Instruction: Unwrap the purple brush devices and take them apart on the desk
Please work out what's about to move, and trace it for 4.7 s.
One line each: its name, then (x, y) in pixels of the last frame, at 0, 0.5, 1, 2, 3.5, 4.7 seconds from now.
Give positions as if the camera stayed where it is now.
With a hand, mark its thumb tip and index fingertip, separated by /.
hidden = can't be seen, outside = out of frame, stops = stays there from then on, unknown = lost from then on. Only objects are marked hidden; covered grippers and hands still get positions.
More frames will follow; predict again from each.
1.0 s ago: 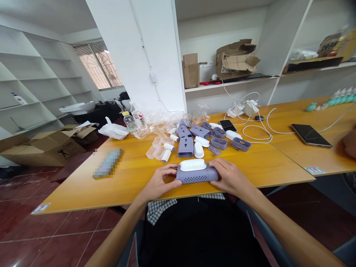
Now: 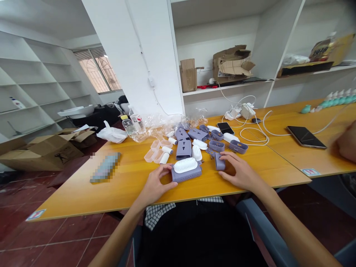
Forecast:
purple brush body with white bristle pad: (186, 170) (189, 174) (190, 175) (188, 171) (177, 164) (177, 164)
purple end cap: (220, 162) (221, 159) (223, 153) stops
left hand: (177, 183)/(173, 171) (178, 187)/(176, 174) (179, 188)/(177, 174) (177, 184)/(174, 169) (164, 179)/(164, 167) (172, 184)/(176, 181)
right hand: (221, 169)/(219, 160) (223, 166)/(217, 158) (221, 167)/(214, 163) (223, 166)/(218, 167) (221, 169)/(218, 157) (216, 173)/(210, 165)

